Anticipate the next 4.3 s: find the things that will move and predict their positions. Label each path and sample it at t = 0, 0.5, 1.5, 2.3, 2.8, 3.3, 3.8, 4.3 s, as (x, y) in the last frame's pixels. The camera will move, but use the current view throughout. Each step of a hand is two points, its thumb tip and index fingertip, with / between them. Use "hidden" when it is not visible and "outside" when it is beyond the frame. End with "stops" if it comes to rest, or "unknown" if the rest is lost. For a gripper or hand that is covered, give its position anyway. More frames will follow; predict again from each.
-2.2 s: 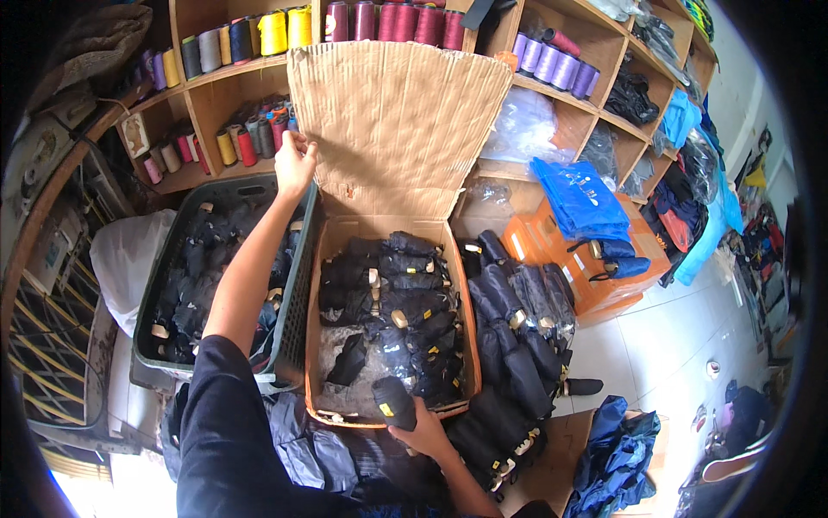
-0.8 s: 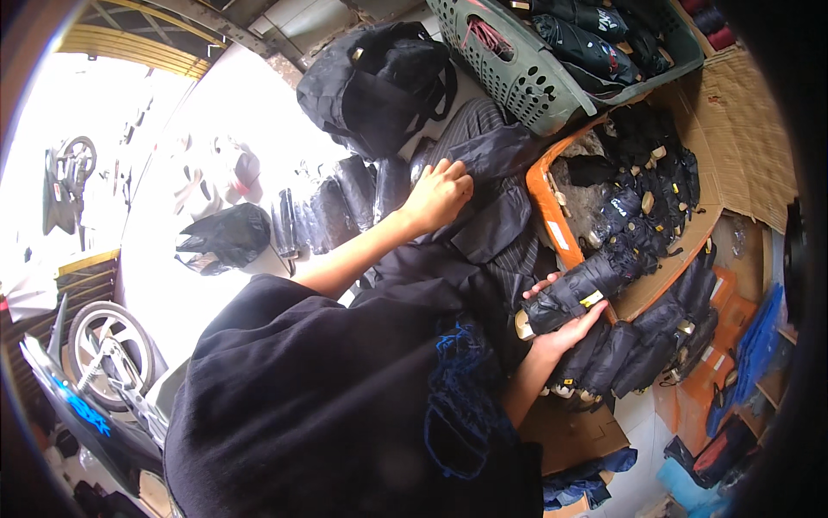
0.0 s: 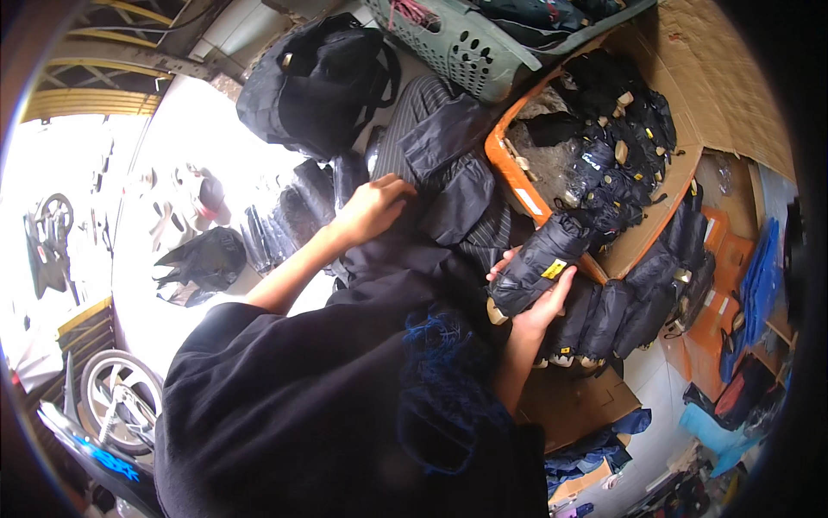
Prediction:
folded black umbrella with yellow tag: (538, 267) (501, 267) (496, 273) (487, 264) (492, 267) (487, 276) (495, 284) (497, 284)
dark fabric umbrella sleeve: hidden hidden hidden hidden hidden (503, 217) (527, 206) (532, 214)
left hand: (404, 208)/(414, 190) (431, 215)/(443, 201) (428, 190)/(433, 184) (476, 220)/(485, 214) (480, 235)/(493, 231) (486, 247)/(486, 226) (501, 262)/(502, 232) (499, 263)/(502, 239)
right hand: (579, 270)/(524, 244) (523, 271)/(493, 233) (515, 275)/(487, 246) (480, 258)/(515, 223) (476, 262)/(517, 226) (502, 254)/(516, 255) (520, 264)/(531, 251) (536, 265)/(540, 256)

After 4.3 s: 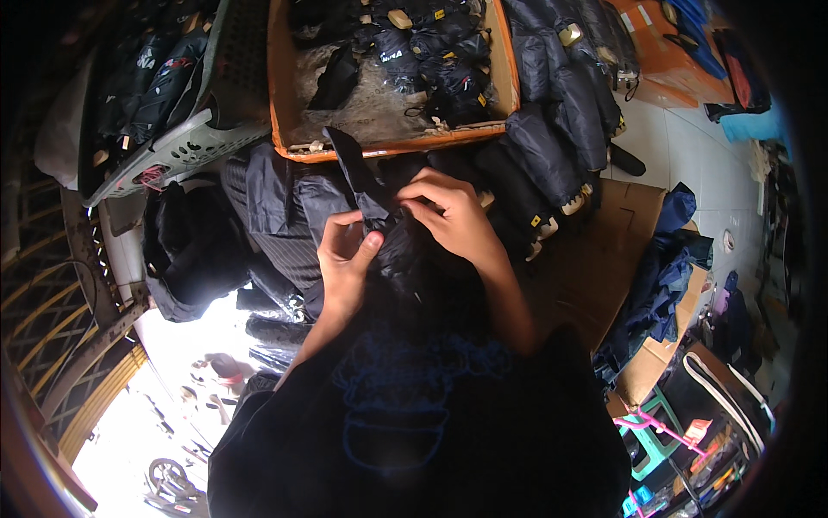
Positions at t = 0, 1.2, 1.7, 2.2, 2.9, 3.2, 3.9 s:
dark fabric umbrella sleeve: (358, 175) (383, 167) (381, 164) (393, 162) (382, 175) stops
left hand: (379, 237)/(364, 216) (408, 233)/(390, 208) (412, 230)/(390, 211) (400, 221)/(391, 206) (396, 234)/(393, 206) (365, 233)/(379, 199) (369, 237)/(385, 200)
right hand: (411, 201)/(403, 194) (427, 210)/(422, 201) (420, 222)/(422, 214) (418, 236)/(420, 229) (408, 237)/(426, 190) (403, 224)/(416, 198) (415, 219)/(418, 212)

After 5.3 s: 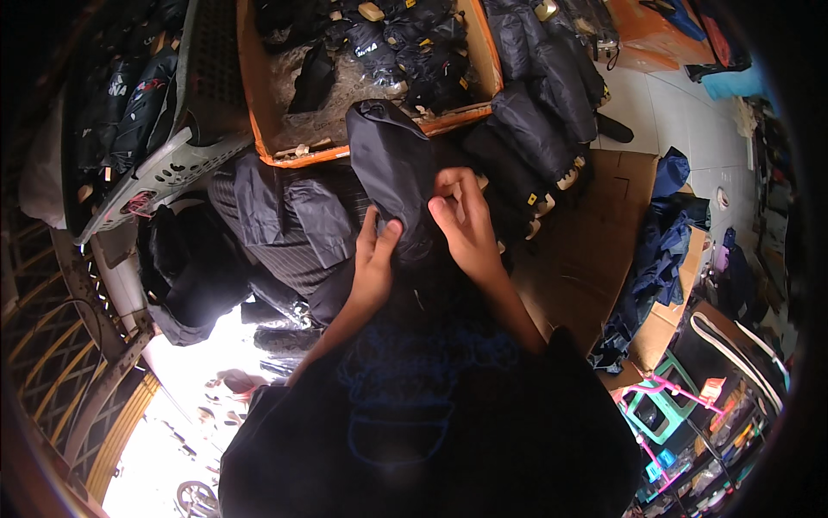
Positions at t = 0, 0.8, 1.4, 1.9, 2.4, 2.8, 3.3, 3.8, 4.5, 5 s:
folded black umbrella with yellow tag: (413, 246) (403, 242) (398, 233) (407, 243) (409, 245) (404, 252) (401, 252) (398, 253) (392, 251) (403, 249)
dark fabric umbrella sleeve: (392, 164) (363, 172) (356, 151) (404, 158) (415, 164) (403, 164) (398, 161) (387, 164) (377, 165) (368, 173)
left hand: (393, 218)/(384, 203) (395, 204)/(400, 193) (374, 204)/(381, 187) (385, 231)/(382, 207) (391, 230)/(394, 209) (400, 230)/(394, 192) (402, 226)/(396, 196) (394, 224)/(384, 199) (389, 221)/(377, 190) (398, 235)/(393, 213)
right hand: (423, 204)/(428, 191) (403, 278)/(402, 223) (385, 257)/(386, 212) (396, 222)/(405, 188) (403, 236)/(406, 197) (404, 238)/(402, 194) (415, 240)/(424, 212) (412, 232)/(416, 220) (407, 239)/(408, 230) (403, 215)/(397, 190)

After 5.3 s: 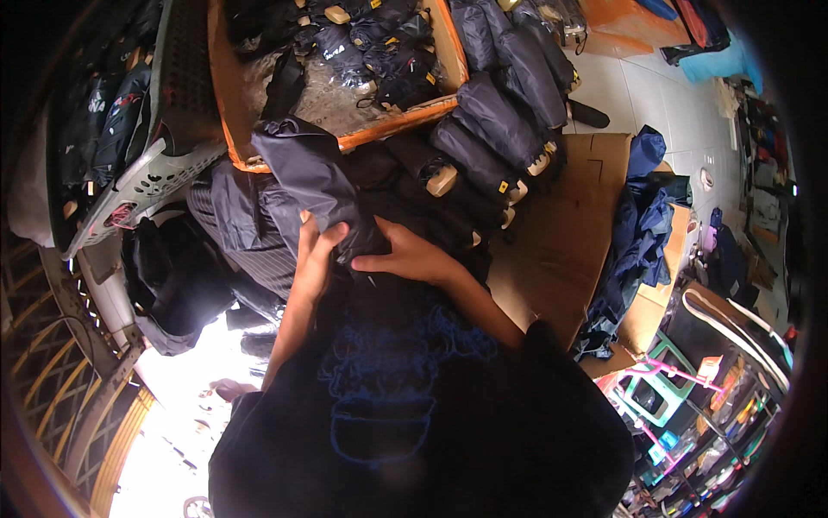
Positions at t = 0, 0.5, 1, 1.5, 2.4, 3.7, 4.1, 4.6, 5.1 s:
folded black umbrella with yellow tag: (361, 243) (362, 187) (375, 183) (391, 144) (380, 152) (386, 132) (389, 135) (391, 132) (394, 143)
dark fabric umbrella sleeve: (312, 177) (303, 127) (314, 87) (328, 81) (310, 84) (335, 59) (329, 57) (328, 56) (329, 47)
left hand: (341, 224)/(344, 201) (354, 155)/(360, 142) (377, 141)/(372, 104) (364, 108)/(336, 75) (336, 103)/(362, 94) (331, 60)/(403, 77) (360, 80)/(391, 83) (390, 92)/(395, 73) (363, 95)/(405, 79)
right hand: (352, 264)/(347, 229) (342, 213)/(359, 159) (381, 176)/(371, 161) (382, 167)/(407, 141) (379, 193)/(407, 104) (386, 189)/(387, 126) (378, 192)/(384, 112) (386, 197)/(387, 122) (383, 207)/(415, 113)

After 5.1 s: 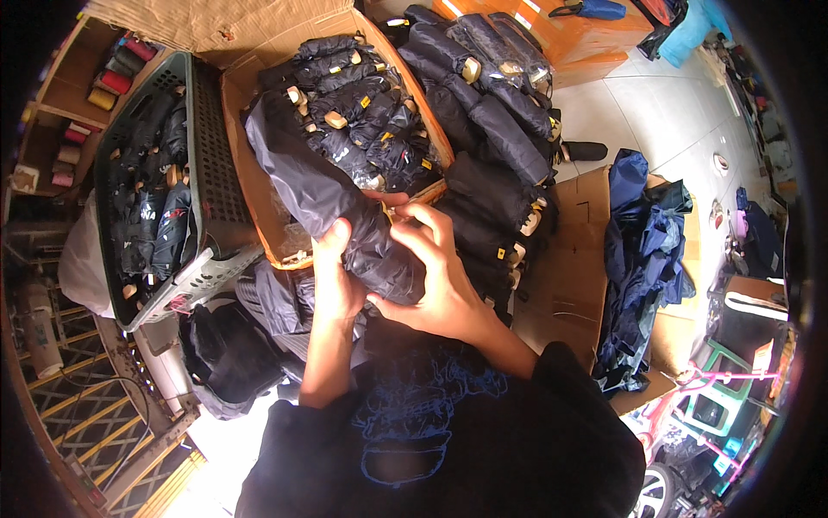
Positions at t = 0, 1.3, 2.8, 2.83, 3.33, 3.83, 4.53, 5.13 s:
folded black umbrella with yellow tag: (375, 249) (377, 236) (356, 254) (356, 255) (365, 221) (341, 252) (341, 250) (337, 242)
dark fabric umbrella sleeve: (313, 184) (320, 180) (300, 210) (300, 211) (316, 179) (293, 216) (297, 228) (302, 200)
left hand: (339, 222)/(379, 192) (383, 232)/(367, 201) (344, 252)/(352, 223) (343, 252)/(352, 223) (366, 256)/(361, 247) (343, 259)/(325, 199) (358, 266)/(357, 223) (335, 245)/(326, 213)
right hand: (381, 296)/(381, 226) (383, 290)/(386, 245) (376, 282)/(394, 243) (375, 281)/(394, 242) (377, 267)/(410, 228) (365, 292)/(395, 247) (370, 279)/(381, 219) (388, 263)/(389, 239)

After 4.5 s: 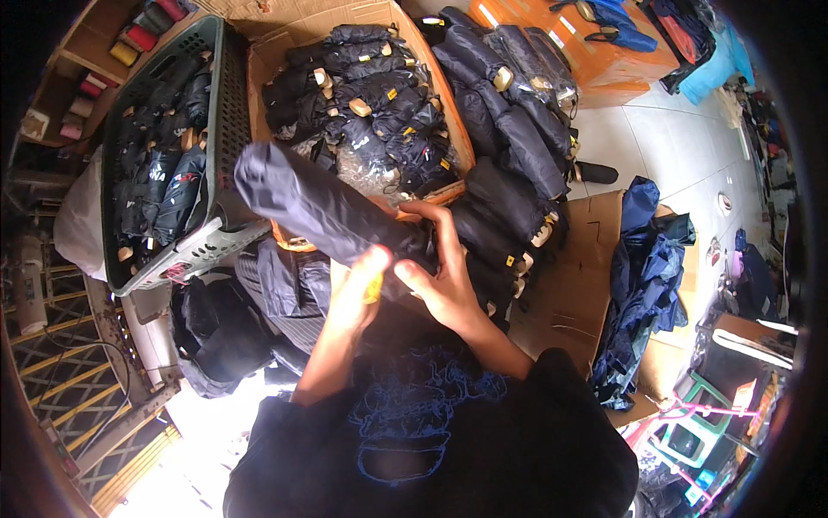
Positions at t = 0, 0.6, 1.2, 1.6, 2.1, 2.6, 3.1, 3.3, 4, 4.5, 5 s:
folded black umbrella with yellow tag: (362, 236) (358, 227) (379, 248) (396, 309) (396, 322) (400, 321) (402, 321) (441, 301) (468, 248) (400, 250) (533, 186)
dark fabric umbrella sleeve: (320, 207) (328, 180) (369, 209) (392, 287) (394, 300) (399, 308) (401, 311) (440, 290) (467, 236) (396, 246) (530, 180)
left hand: (380, 253)/(381, 211) (356, 230)/(347, 197) (393, 241)/(383, 236) (411, 329)/(399, 304) (398, 327)/(394, 305) (410, 351)/(410, 332) (418, 346)/(416, 332) (436, 327)/(434, 306) (388, 298)/(403, 274) (317, 313)/(332, 293) (336, 347)/(339, 328)
right hand: (387, 268)/(405, 210) (408, 255)/(414, 230) (410, 270)/(417, 265) (422, 326)/(424, 322) (422, 348)/(423, 343) (426, 363)/(429, 359) (429, 366)/(431, 359) (454, 318)/(455, 293) (466, 258)/(466, 233) (406, 274)/(414, 231) (523, 214)/(546, 177)

